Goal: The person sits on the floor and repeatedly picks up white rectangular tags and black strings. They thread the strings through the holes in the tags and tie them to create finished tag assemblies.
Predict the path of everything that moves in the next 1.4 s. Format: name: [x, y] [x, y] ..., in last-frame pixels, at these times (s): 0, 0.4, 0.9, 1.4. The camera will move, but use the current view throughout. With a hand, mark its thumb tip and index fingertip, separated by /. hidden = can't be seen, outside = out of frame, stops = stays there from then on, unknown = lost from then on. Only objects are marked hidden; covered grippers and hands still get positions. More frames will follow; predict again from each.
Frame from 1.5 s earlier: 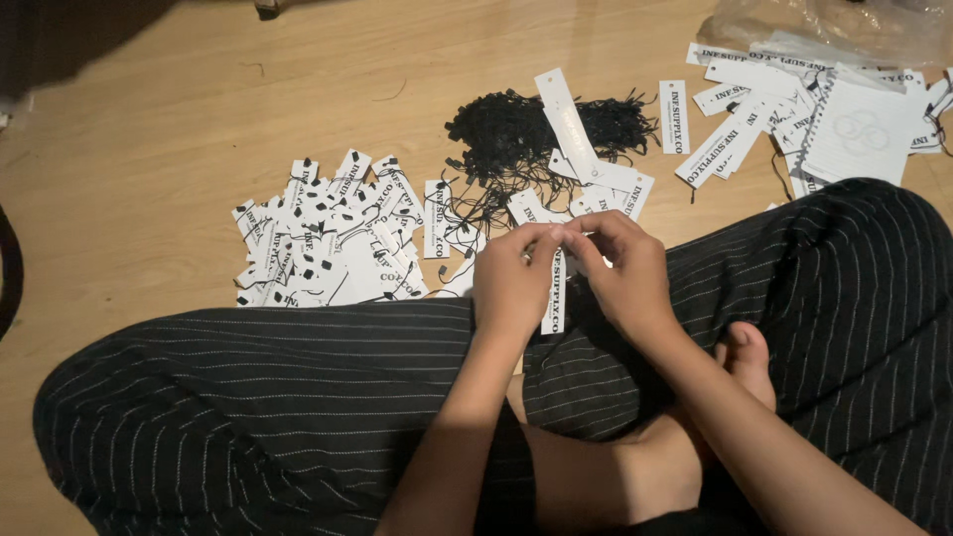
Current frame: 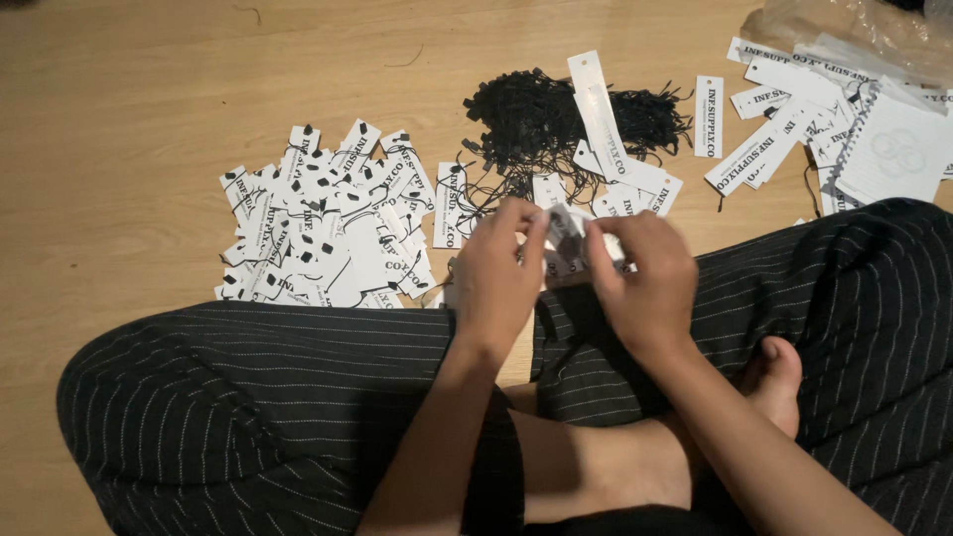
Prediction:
white printed tag: [566, 238] [573, 222] [563, 221] [562, 272]
black tag string: hidden [531, 249] [529, 241] [557, 239]
left hand: [546, 222]/[540, 223] [523, 215]/[545, 213] [513, 209]/[522, 217] [535, 231]/[534, 238]
right hand: [587, 225]/[593, 227] [566, 247]/[566, 231] [563, 252]/[563, 249] [587, 233]/[591, 231]

